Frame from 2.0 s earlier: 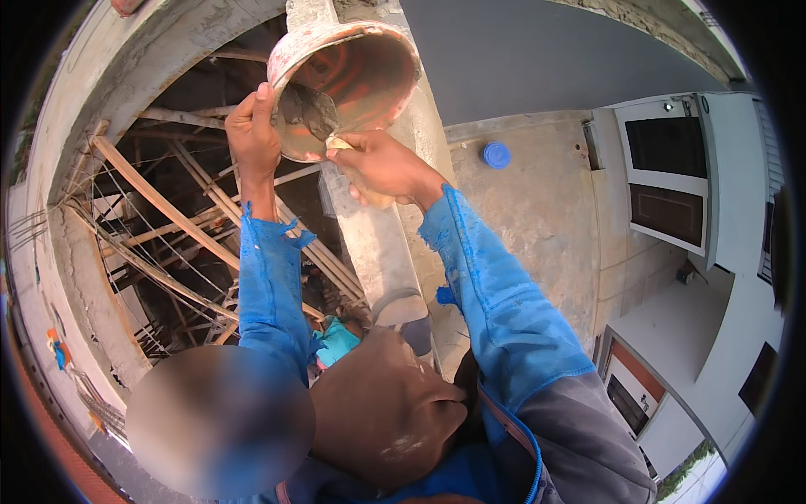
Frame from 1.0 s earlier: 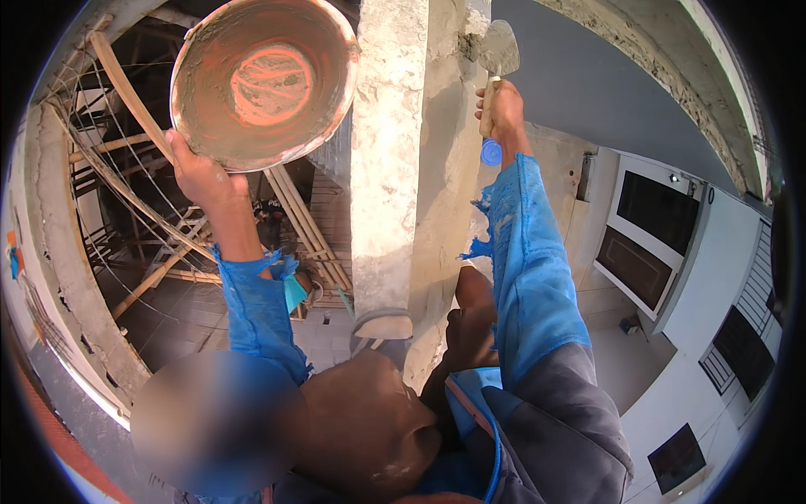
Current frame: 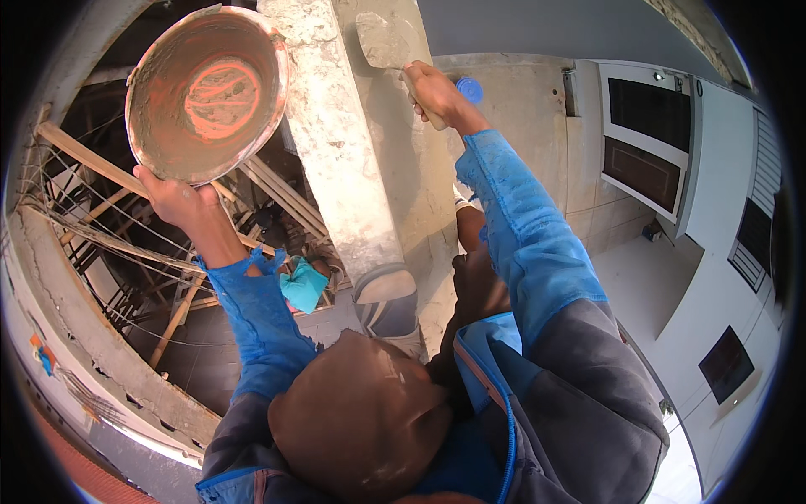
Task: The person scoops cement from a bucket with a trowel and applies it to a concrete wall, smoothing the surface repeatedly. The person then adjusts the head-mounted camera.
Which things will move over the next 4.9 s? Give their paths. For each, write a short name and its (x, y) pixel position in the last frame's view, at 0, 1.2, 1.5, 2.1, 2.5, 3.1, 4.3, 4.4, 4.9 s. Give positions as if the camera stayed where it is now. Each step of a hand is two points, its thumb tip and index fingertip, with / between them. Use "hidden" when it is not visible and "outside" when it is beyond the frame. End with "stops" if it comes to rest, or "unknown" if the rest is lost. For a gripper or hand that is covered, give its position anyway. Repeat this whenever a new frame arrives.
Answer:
cement-coated orange bucket: (208, 96) (168, 96) (120, 137) (38, 205) hidden hidden hidden hidden hidden
wooden-handled steel trowel: (394, 57) (486, 59) hidden hidden hidden hidden hidden hidden hidden
left hand: (138, 169)/(152, 148) (107, 194)/(122, 164) (79, 233)/(89, 203) (24, 299)/(30, 269) unknown
right hand: (409, 65)/(404, 86) (479, 112)/(476, 115) outside unknown

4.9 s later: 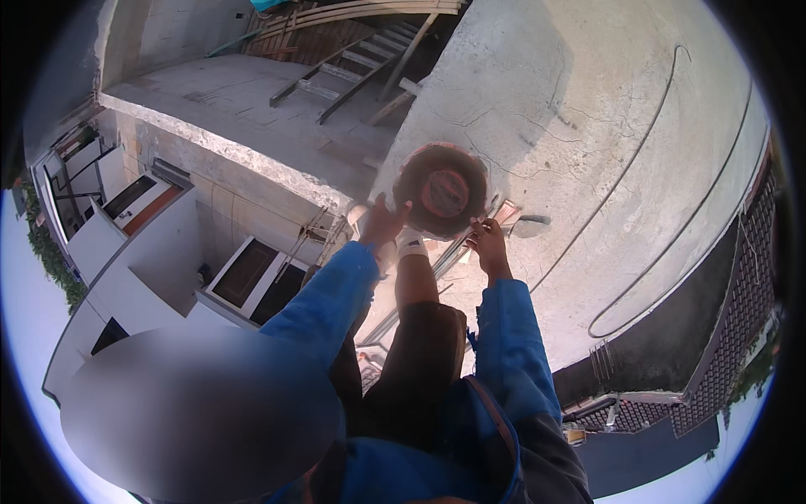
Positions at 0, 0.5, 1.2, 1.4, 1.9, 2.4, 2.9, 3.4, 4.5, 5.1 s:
cement-coated orange bucket: (441, 190) (447, 183) (372, 214) (377, 222) (401, 250) (381, 230) (377, 225) (357, 162) (350, 116) (347, 111)
pink bucket with white stains: (442, 198) (446, 194) (369, 223) (374, 228) (391, 249) (376, 230) (376, 225) (359, 161) (354, 111) (345, 103)
left hand: (408, 204)/(381, 197) (346, 368)/(338, 326) (385, 333)/(377, 315) (391, 327)/(386, 316) (404, 310)/(401, 308) (397, 310)/(394, 304) (380, 312)/(381, 307) (369, 311)/(370, 306) (319, 236)/(317, 227) (303, 206)/(294, 189)
right hand: (475, 217)/(477, 219) (459, 217)/(468, 222) (404, 242)/(422, 242) (412, 247)/(423, 252) (429, 266)/(454, 257) (399, 244)/(434, 235) (391, 233)/(427, 225) (382, 166)/(396, 169) (342, 101)/(350, 88) (346, 116)/(344, 98)

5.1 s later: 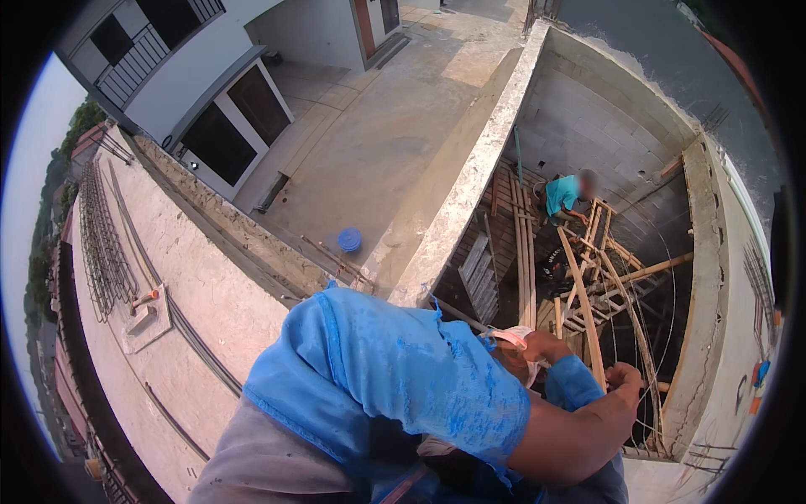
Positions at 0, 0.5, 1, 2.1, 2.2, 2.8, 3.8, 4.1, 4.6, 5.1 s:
cement-coated orange bucket: (510, 353) (506, 357) (502, 351) (477, 357) (477, 356) (480, 352) (486, 349) (493, 348) (538, 364) (532, 362)
pink bucket with white stains: (519, 350) (518, 362) (512, 363) (489, 369) (490, 368) (490, 360) (488, 357) (490, 354) (536, 367) (532, 362)
left hand: (559, 447)/(570, 424) (558, 479)/(575, 458) (528, 502)/(555, 488) (539, 467)/(555, 464) (540, 466)/(555, 464) (545, 460)/(555, 459) (537, 458)/(546, 457) (540, 459)/(547, 458) (542, 460)/(551, 462) (541, 464)/(548, 466)
right hand: (510, 356)/(523, 347) (524, 358)/(530, 359) (511, 357)/(512, 362) (482, 361)/(482, 368) (483, 361)/(483, 368) (485, 360)/(482, 367) (491, 360)/(479, 365) (496, 363)/(495, 375) (534, 380)/(541, 392) (484, 367)/(486, 369)

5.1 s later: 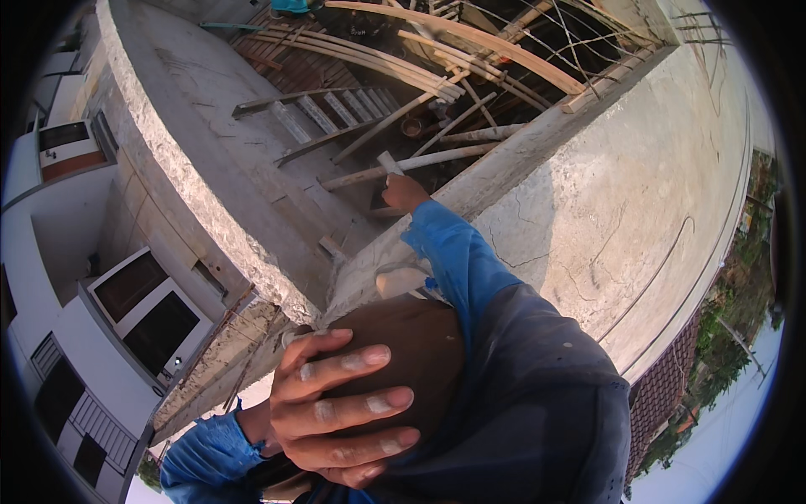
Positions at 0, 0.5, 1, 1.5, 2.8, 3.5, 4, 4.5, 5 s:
left hand: (378, 464)/(412, 438) (408, 470)/(441, 433) (479, 440)/(509, 388) unknown
right hand: (384, 191)/(391, 186) (366, 185)/(376, 184) (297, 31)/(317, 17) (340, 14)/(356, 12) (243, 155)/(247, 143) (258, 97)/(265, 86) (269, 84)/(276, 73) (257, 99)/(265, 85) (280, 79)/(286, 64)

